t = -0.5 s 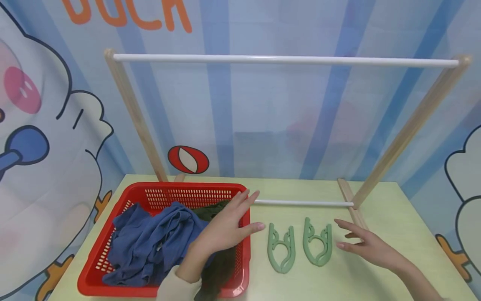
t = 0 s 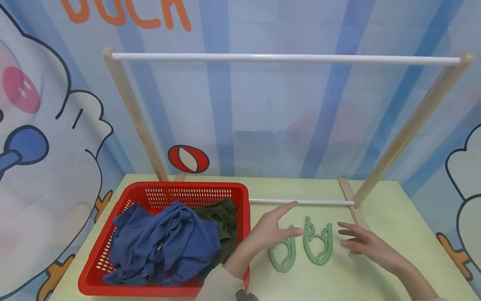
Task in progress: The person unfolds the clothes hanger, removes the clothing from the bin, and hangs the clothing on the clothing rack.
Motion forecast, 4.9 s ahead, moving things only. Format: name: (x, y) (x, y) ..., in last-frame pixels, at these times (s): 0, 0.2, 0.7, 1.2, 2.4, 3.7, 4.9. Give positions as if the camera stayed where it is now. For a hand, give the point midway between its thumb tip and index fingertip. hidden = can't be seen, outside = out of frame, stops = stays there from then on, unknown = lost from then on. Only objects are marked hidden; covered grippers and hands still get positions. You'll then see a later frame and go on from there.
green folding clothes hanger: (318, 242) (318, 242) (318, 242) (318, 242) (321, 249) (321, 226) (279, 223)
left hand: (296, 210) (306, 214) (315, 227) (311, 232) (308, 235) (300, 212) (262, 198)
right hand: (332, 224) (334, 225) (334, 228) (330, 231) (327, 236) (325, 212) (289, 207)

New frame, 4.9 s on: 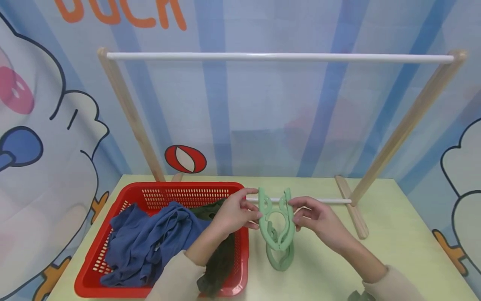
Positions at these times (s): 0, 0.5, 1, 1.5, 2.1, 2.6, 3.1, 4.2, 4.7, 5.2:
green folding clothes hanger: (277, 222) (277, 216) (275, 218) (277, 219) (274, 219) (271, 222) (274, 201) (276, 182) (277, 188) (278, 192)
left hand: (259, 197) (261, 188) (260, 188) (263, 190) (264, 193) (250, 190) (225, 184) (225, 188) (231, 193) (231, 195)
right hand: (287, 206) (287, 191) (282, 189) (282, 188) (281, 193) (292, 192) (316, 193) (311, 198) (307, 198) (303, 202)

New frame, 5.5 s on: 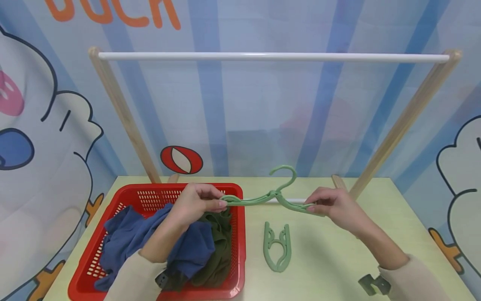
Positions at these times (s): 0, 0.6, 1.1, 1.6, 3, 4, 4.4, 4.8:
green folding clothes hanger: (274, 194) (267, 191) (262, 188) (260, 185) (260, 183) (278, 199) (283, 204) (283, 204)
left hand: (227, 197) (222, 196) (217, 194) (216, 193) (222, 198) (232, 203) (237, 207) (239, 205)
right hand: (300, 203) (310, 194) (317, 193) (321, 191) (327, 188) (297, 194) (283, 203) (283, 203)

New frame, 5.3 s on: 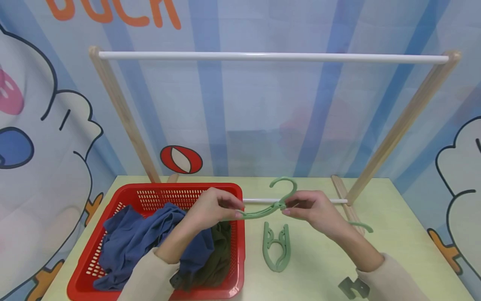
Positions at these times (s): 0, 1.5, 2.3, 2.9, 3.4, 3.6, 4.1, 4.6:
green folding clothes hanger: (279, 206) (290, 199) (293, 194) (293, 194) (302, 189) (305, 188) (309, 190) (312, 192)
left hand: (242, 207) (229, 195) (218, 188) (217, 185) (208, 189) (196, 190) (167, 205) (153, 223)
right hand: (278, 205) (289, 198) (288, 195) (288, 194) (298, 190) (301, 190) (305, 191) (308, 192)

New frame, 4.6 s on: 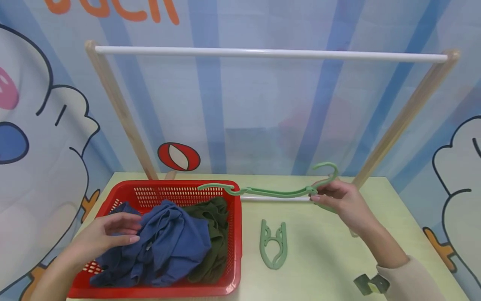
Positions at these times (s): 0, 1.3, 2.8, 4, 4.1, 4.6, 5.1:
green folding clothes hanger: (310, 190) (309, 195) (310, 197) stops
left hand: (150, 221) (149, 243) (143, 244) (148, 227) (149, 228) (138, 241) (135, 246)

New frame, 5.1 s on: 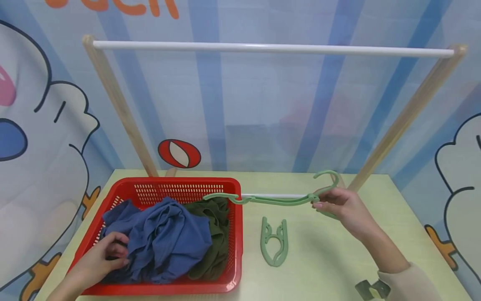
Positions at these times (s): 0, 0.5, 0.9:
left hand: (136, 244) (131, 221) (161, 189)

